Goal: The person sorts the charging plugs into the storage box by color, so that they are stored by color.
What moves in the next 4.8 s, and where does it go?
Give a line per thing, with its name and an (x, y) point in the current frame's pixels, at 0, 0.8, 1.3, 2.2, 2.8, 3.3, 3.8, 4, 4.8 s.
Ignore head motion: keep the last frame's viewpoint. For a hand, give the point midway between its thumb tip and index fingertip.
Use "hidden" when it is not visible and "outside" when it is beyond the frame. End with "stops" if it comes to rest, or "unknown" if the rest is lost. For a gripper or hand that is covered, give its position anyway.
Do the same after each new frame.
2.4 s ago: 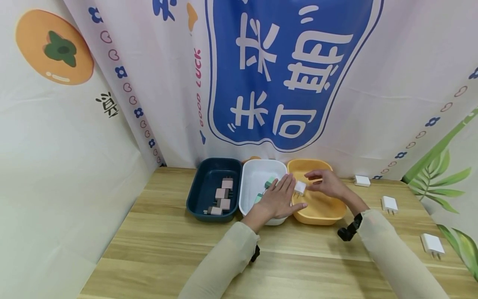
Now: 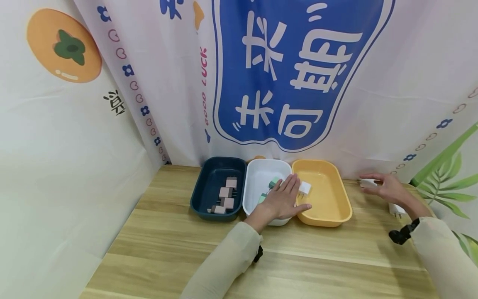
right hand: (352, 182) (354, 184) (354, 184) (355, 189) (356, 193) (355, 194) (355, 190) (355, 189) (347, 182)

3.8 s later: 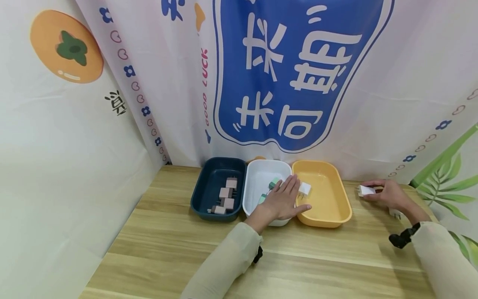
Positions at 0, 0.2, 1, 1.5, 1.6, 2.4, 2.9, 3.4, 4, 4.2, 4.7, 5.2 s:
white charging plug: (367, 190) (367, 189) (360, 182) (350, 179) (348, 179) (331, 178) (325, 180) (321, 183) (321, 194) stops
right hand: (355, 191) (355, 190) (347, 183) (339, 180) (337, 180) (320, 180) (313, 181) (309, 184) (310, 185) (310, 185) (312, 183) (321, 182)

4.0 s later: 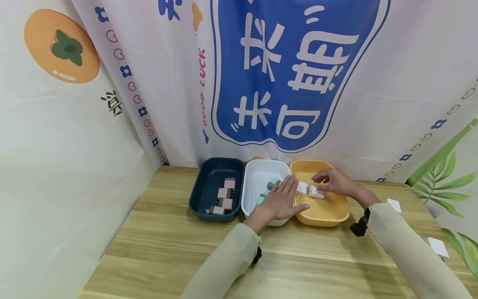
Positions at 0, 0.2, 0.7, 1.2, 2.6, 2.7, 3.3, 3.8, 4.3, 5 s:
right hand: (308, 185) (308, 185) (310, 183) (319, 181) (355, 190) (357, 191) (369, 197) (375, 202) (380, 205) (380, 208)

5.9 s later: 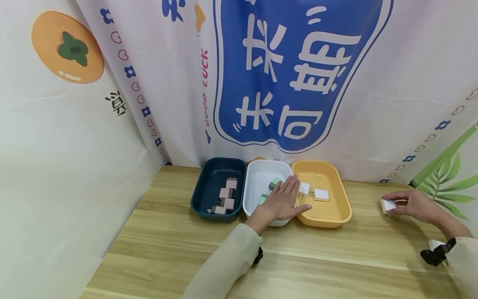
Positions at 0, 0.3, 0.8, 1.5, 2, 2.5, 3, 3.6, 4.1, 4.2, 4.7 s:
white charging plug: (388, 205) (384, 202) (378, 198) (368, 193) (358, 191) (347, 191) (336, 196) (331, 199) (328, 201) (328, 201) (323, 204)
right hand: (377, 206) (371, 202) (366, 199) (357, 194) (348, 192) (336, 192) (324, 198) (320, 201) (317, 202) (317, 203) (318, 198)

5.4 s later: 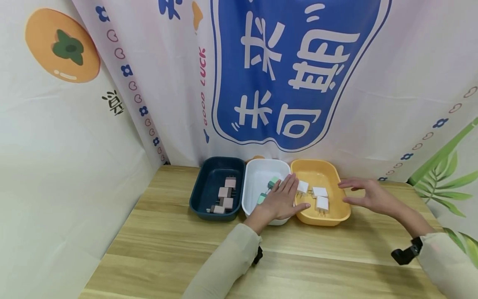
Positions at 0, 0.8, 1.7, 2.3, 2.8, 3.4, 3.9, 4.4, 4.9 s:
right hand: (333, 194) (356, 201) (384, 213) (404, 225) (413, 233) (417, 239) (420, 244) stops

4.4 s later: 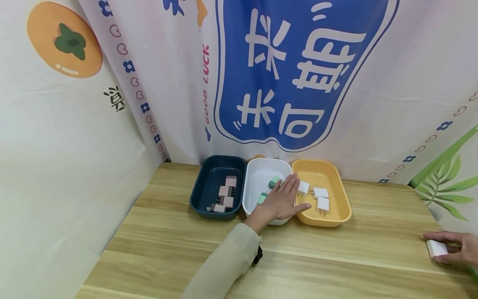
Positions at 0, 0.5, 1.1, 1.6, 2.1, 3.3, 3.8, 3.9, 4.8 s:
white charging plug: (437, 248) (434, 247) (420, 236) (405, 223) (390, 212) (346, 199) (331, 197) (329, 197) (317, 197)
right hand: (421, 247) (418, 246) (407, 235) (392, 222) (377, 212) (334, 201) (319, 198) (317, 198) (307, 197)

